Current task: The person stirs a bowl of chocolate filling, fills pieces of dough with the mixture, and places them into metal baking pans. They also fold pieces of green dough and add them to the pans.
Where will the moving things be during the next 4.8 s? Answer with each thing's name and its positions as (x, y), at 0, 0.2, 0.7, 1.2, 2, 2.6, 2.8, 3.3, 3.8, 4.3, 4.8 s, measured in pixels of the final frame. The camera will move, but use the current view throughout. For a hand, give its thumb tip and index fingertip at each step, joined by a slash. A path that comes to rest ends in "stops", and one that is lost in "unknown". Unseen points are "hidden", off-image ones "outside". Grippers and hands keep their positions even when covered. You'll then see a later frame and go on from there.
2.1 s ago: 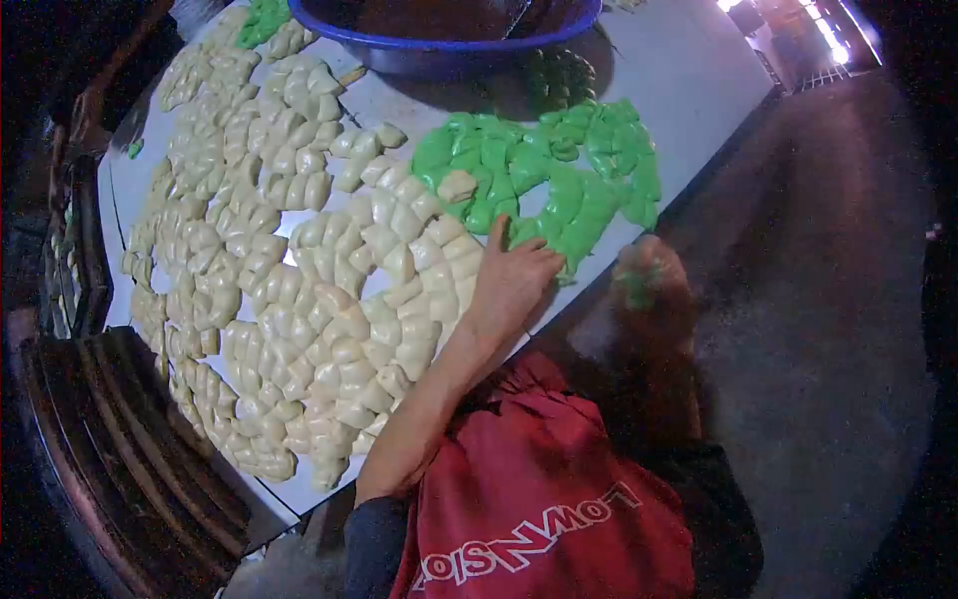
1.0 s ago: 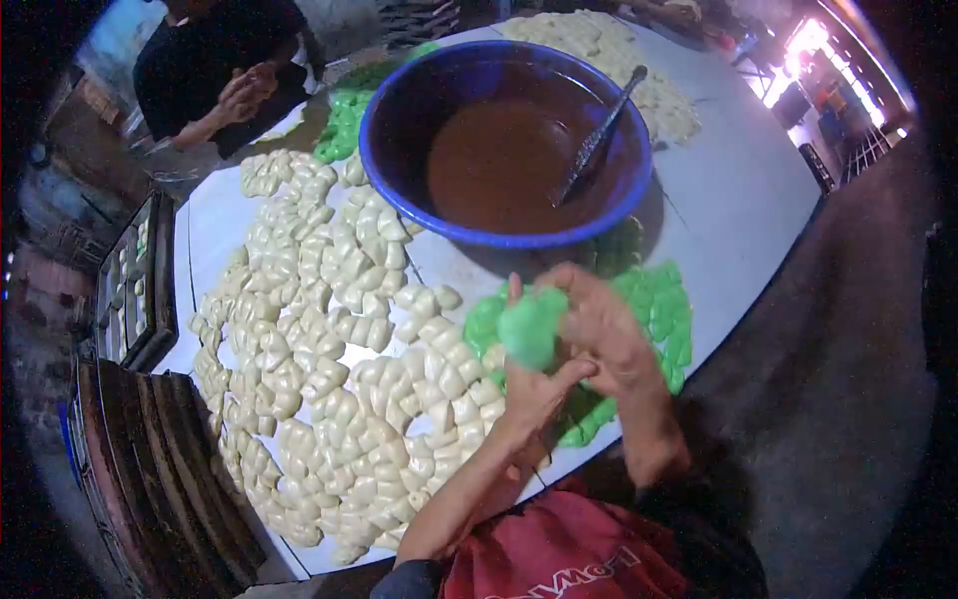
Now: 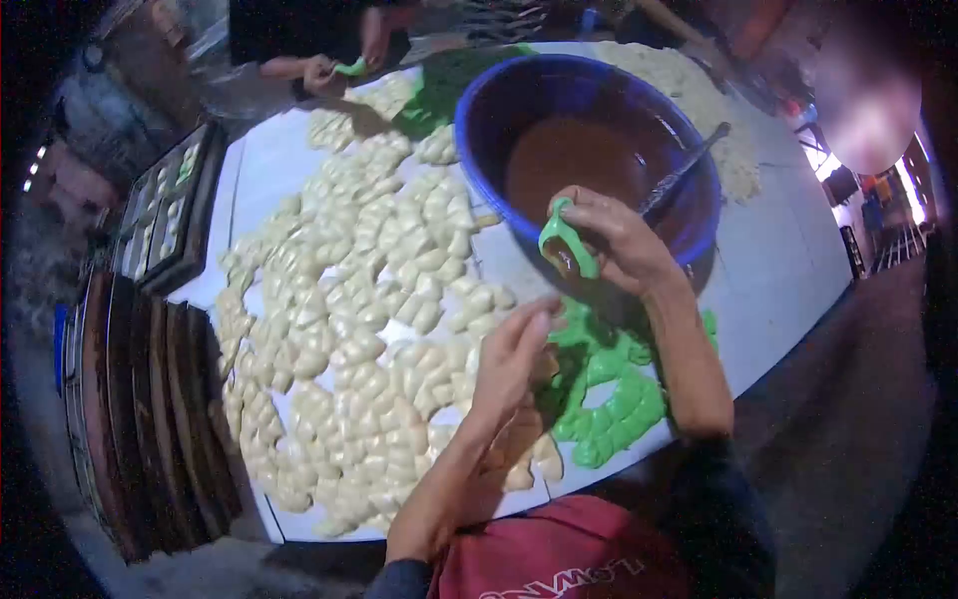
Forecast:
green dough piece: (566, 243) (487, 313) (327, 397) (280, 444) (254, 476) hidden (75, 486) (108, 494) hidden hidden hidden
green dough piece: hidden hidden hidden hidden hidden hidden hidden hidden hidden (591, 461) (624, 472)
left hand: (544, 314)/(555, 304) (454, 331)/(491, 315) (324, 414)/(330, 393) (259, 440)/(274, 425) (247, 477)/(252, 462) unknown
right hand: (566, 210)/(557, 212) (501, 290)/(484, 277) (343, 417)/(324, 397) (297, 464)/(280, 444) (254, 477)/(250, 460) unknown

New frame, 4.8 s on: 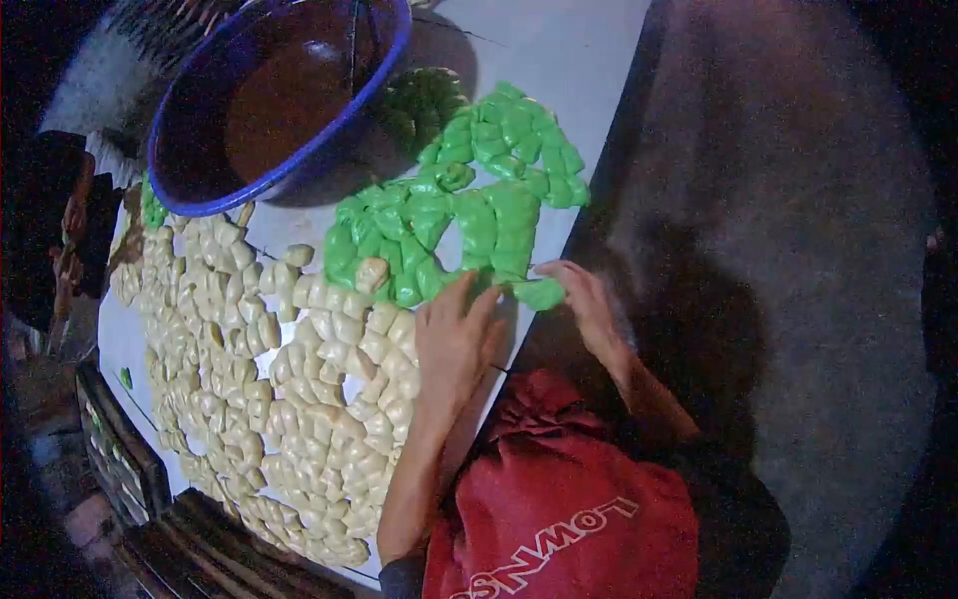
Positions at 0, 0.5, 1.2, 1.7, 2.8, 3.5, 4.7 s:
green dough piece: (539, 294) (542, 293) (535, 296) (558, 344) (296, 237) (279, 158) (288, 584)
left hand: (494, 322)/(492, 288) (511, 304)/(512, 283) (522, 313)/(517, 292) (511, 320)/(522, 298) (353, 215)/(280, 214) (317, 290)/(310, 270) (275, 591)/(266, 574)
right hand: (552, 280)/(544, 272) (564, 288)/(545, 277) (535, 305)/(529, 283) (569, 344)/(547, 329) (283, 197)/(278, 192) (264, 164)/(271, 167) (292, 583)/(281, 578)

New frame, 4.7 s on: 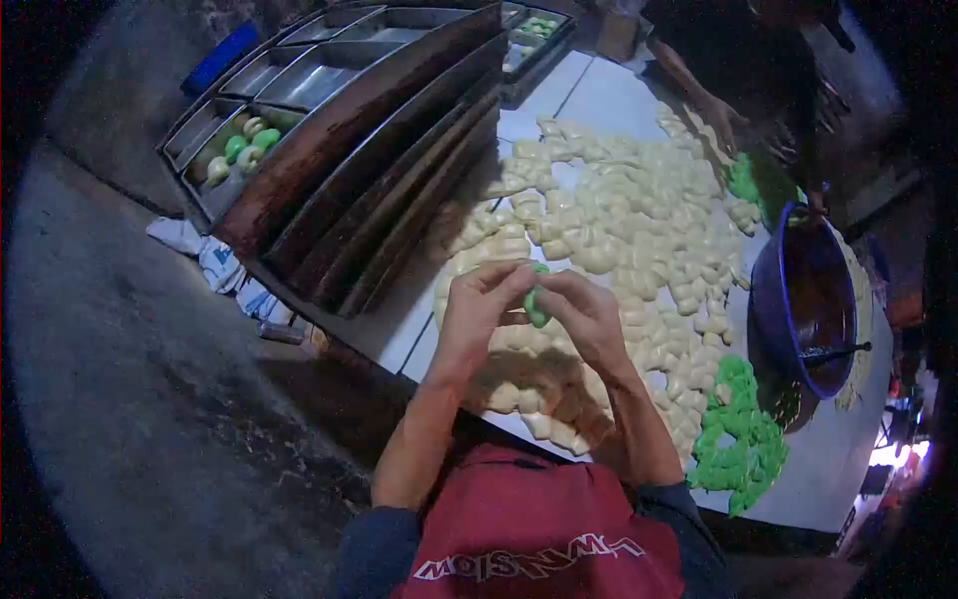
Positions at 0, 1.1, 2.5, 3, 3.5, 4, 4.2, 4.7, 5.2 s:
green dough piece: (536, 297) (191, 214) hidden hidden hidden hidden hidden hidden hidden
cream dough piece: hidden hidden hidden hidden (663, 454) (670, 472) (681, 468) (727, 491) (729, 430)
left hand: (526, 273)/(531, 261) (118, 252)/(127, 200) (114, 251)/(100, 220) (578, 401)/(578, 390) (648, 430)/(655, 424) (658, 456)/(679, 445) (666, 464)/(683, 454) (659, 472)/(678, 458) (718, 430)/(726, 401)
right hand: (539, 303)/(532, 283) (200, 228)/(186, 190) (574, 131)/(580, 118) (669, 442)/(672, 439) (650, 461)/(672, 447) (664, 482)/(675, 474) (678, 474)/(689, 457) (729, 502)/(725, 480) (725, 435)/(731, 428)

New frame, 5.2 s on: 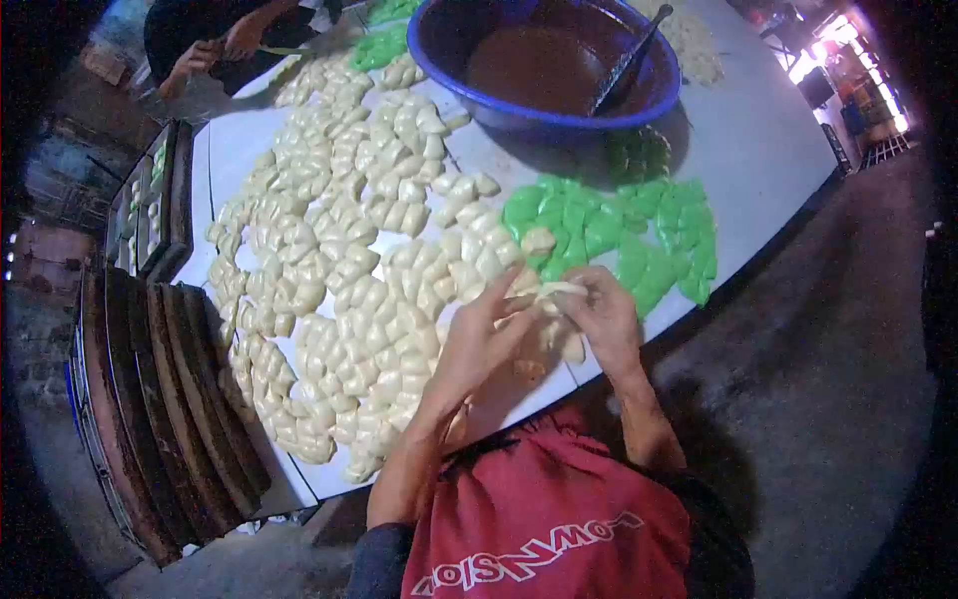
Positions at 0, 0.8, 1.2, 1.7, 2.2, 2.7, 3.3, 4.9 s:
cream dough piece: (557, 292) (542, 105) (541, 99) (409, 218) (273, 347) (234, 425) (212, 543) hidden
left hand: (534, 315)/(520, 270) (520, 224)/(512, 204) (523, 232)/(519, 215) (384, 232)/(411, 217) (266, 359)/(269, 339) (236, 434)/(227, 412) (203, 535)/(203, 521) (163, 483)/(150, 472)
right hand: (558, 301)/(563, 282) (542, 109)/(544, 110) (521, 83)/(522, 94) (419, 196)/(405, 185) (285, 365)/(276, 352) (241, 427)/(222, 412) (235, 546)/(204, 552) (650, 340)/(653, 333)

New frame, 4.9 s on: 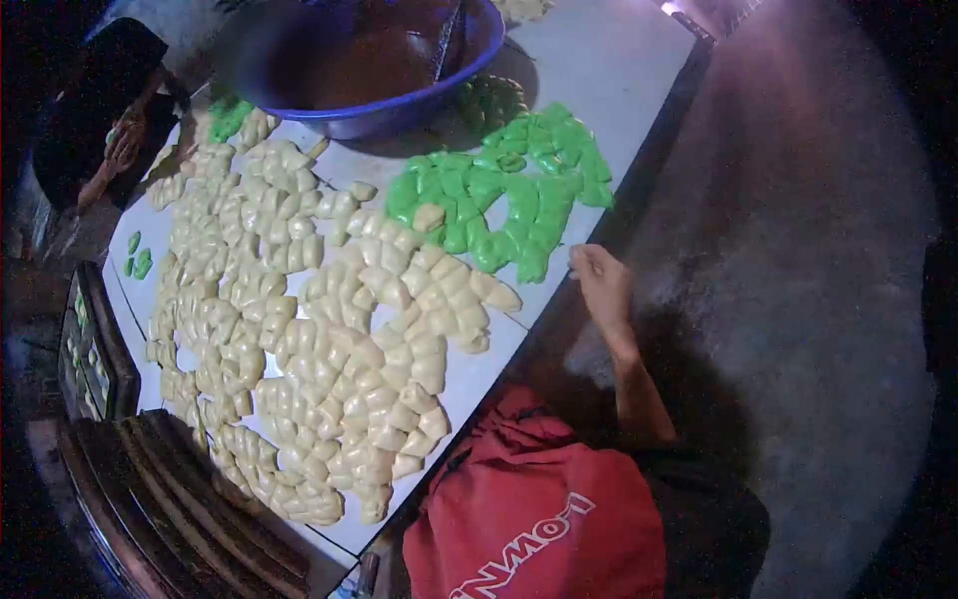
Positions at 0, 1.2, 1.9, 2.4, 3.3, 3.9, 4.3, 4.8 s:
green dough piece: (531, 270) (556, 253) (567, 257) (569, 264) (494, 200) (373, 90) (378, 110) (296, 242)
left hand: (200, 593)/(185, 588) (537, 261)/(544, 231) (554, 269)/(561, 221) (542, 262)/(556, 245) (495, 192)/(440, 156) (421, 180)/(393, 163) (397, 215)/(389, 205) (276, 280)/(296, 247)
right hand: (572, 255)/(573, 248) (560, 252)/(559, 242) (562, 248)/(561, 244) (566, 264)/(560, 257) (498, 206)/(495, 184) (374, 91)/(371, 88) (377, 114)/(377, 111) (282, 211)/(271, 216)

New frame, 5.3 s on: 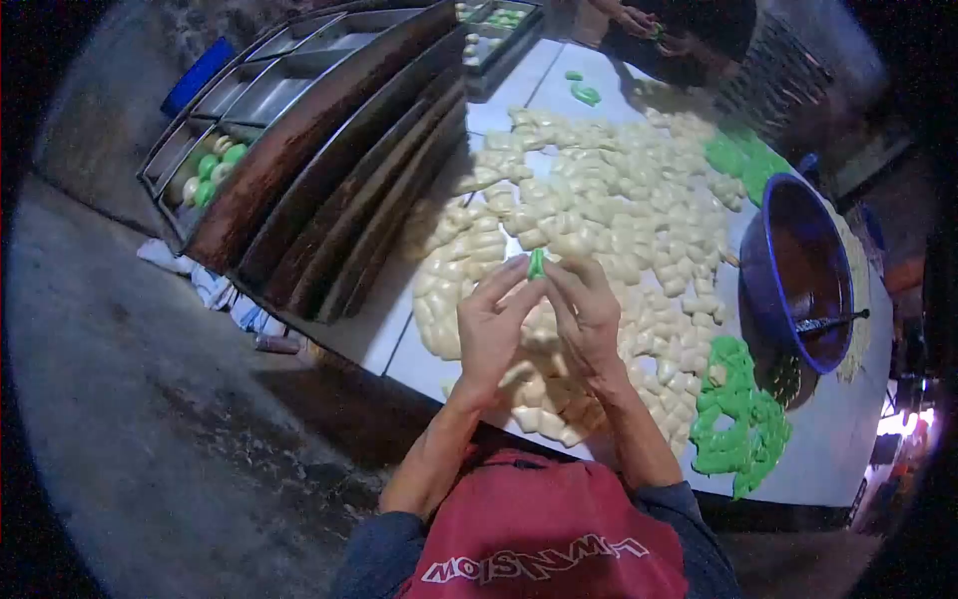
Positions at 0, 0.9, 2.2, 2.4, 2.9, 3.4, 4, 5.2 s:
green dough piece: (536, 265) (444, 294) (227, 199) hidden hidden hidden hidden hidden
cream dough piece: hidden hidden hidden hidden (687, 442) (678, 464) (732, 401) (800, 281)
left hand: (534, 283)/(528, 261) (443, 312)/(449, 267) (176, 214)/(199, 217) (164, 211)/(187, 198) (497, 335)/(509, 324) (663, 440)/(690, 431) (745, 403)/(753, 358) (753, 327)/(749, 320)
right hand: (546, 288)/(547, 263) (446, 286)/(461, 274) (228, 187)/(239, 177) (233, 144)/(251, 125) (701, 452)/(699, 452) (687, 466)/(687, 454) (721, 417)/(728, 408) (808, 260)/(802, 267)

